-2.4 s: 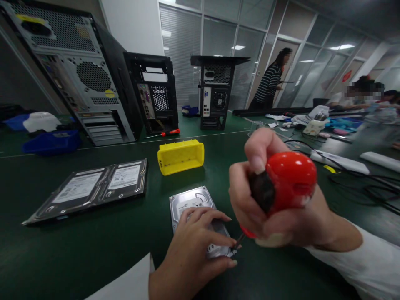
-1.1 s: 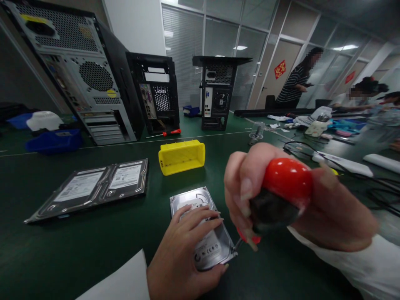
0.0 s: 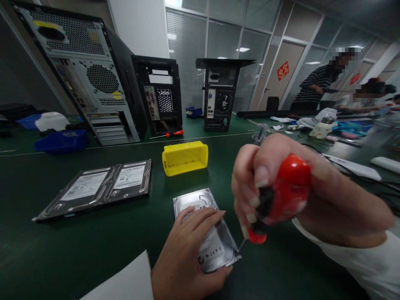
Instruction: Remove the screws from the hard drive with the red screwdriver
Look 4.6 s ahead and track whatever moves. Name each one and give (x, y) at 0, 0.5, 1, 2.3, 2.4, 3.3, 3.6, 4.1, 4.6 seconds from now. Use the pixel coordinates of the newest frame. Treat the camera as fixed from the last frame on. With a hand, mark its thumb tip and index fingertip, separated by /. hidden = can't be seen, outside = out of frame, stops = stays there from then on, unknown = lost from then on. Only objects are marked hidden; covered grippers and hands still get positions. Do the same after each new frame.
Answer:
red and black screwdriver: hidden hidden hidden hidden (290, 202) (277, 191) (286, 200) (269, 201) (274, 206)
left hand: (222, 268)/(228, 216) (222, 266)/(229, 225) (222, 268)/(230, 233) (222, 269)/(229, 227) (222, 271)/(229, 228) (220, 270)/(231, 226) (222, 273)/(234, 233) (229, 278)/(233, 234) (240, 274)/(238, 237)

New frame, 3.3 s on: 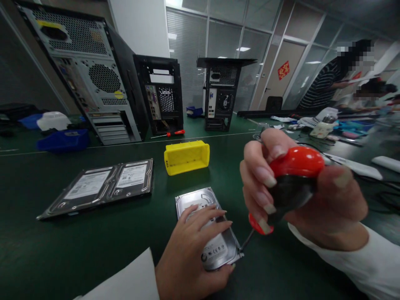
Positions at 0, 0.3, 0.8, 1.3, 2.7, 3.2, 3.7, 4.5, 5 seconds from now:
red and black screwdriver: (284, 187) (294, 196) (277, 197) (282, 202) hidden hidden (288, 212) (288, 200) (278, 199)
left hand: (224, 268)/(234, 225) (226, 271)/(237, 231) (233, 276)/(236, 233) (244, 272)/(241, 236) (236, 248)/(238, 236) (243, 271)/(238, 237) (248, 277)/(240, 238) (247, 273)/(241, 237) (247, 273)/(241, 236)

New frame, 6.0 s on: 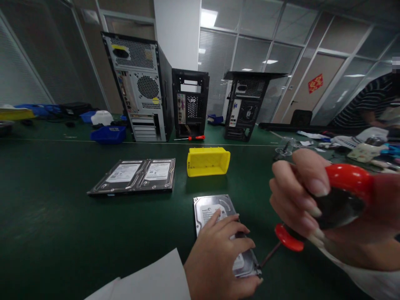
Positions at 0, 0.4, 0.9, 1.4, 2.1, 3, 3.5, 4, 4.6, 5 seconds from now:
red and black screwdriver: (322, 207) (314, 199) (312, 199) (304, 195) (317, 204) (330, 216) (314, 204) (323, 205) (319, 204) (317, 198)
left hand: (264, 290)/(260, 251) (263, 288)/(259, 251) (263, 287)/(258, 251) (263, 285)/(260, 250) (262, 285)/(260, 250) (263, 284)/(262, 251) (262, 284)/(261, 248) (263, 284)/(260, 249) (261, 282)/(260, 249) (260, 280)/(259, 250)
right hand: (396, 177)/(329, 195) (369, 176)/(326, 187) (380, 172)/(330, 195) (333, 198)/(303, 174) unknown

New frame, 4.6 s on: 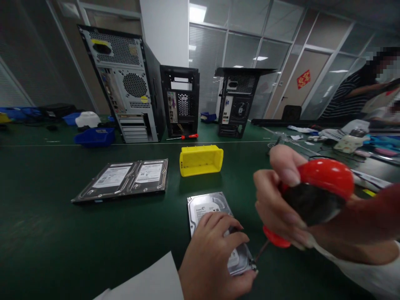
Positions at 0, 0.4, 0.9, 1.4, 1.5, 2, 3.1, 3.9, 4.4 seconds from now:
red and black screwdriver: (306, 201) (305, 194) (322, 205) (307, 201) (304, 199) (304, 196) (298, 199) (314, 207) (311, 201)
left hand: (256, 278)/(255, 245) (255, 276)/(254, 246) (255, 277)/(255, 244) (254, 272)/(253, 243) (254, 275)/(254, 244) (254, 275)/(254, 242) (255, 277)/(254, 243) (255, 279)/(251, 232) (256, 280)/(245, 220)

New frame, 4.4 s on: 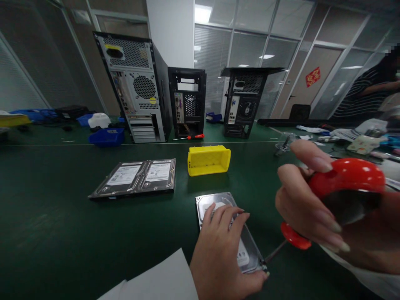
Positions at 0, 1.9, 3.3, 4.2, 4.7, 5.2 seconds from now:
red and black screwdriver: (331, 201) (321, 199) (316, 199) (327, 202) (315, 193) (365, 181)
left hand: (268, 280)/(255, 220) (270, 280)/(260, 237) (269, 279)/(259, 233) (267, 280)/(260, 235) outside/(255, 230) outside/(226, 252)

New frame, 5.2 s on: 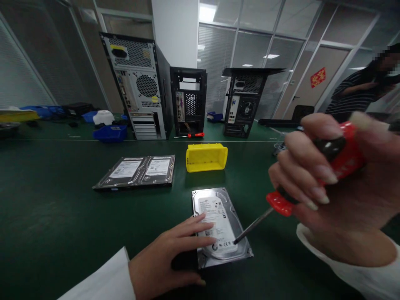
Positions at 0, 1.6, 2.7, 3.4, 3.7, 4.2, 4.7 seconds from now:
red and black screwdriver: (316, 168) (219, 192) hidden (220, 195) (221, 195) (219, 188) (217, 193)
left hand: (199, 291)/(215, 239) (207, 284)/(225, 239) (212, 282)/(228, 241) (212, 282)/(231, 242) (212, 283)/(231, 241) (209, 283)/(223, 243) (207, 286)/(216, 223)
right hand: (360, 115)/(340, 147) (250, 153)/(205, 171) unknown

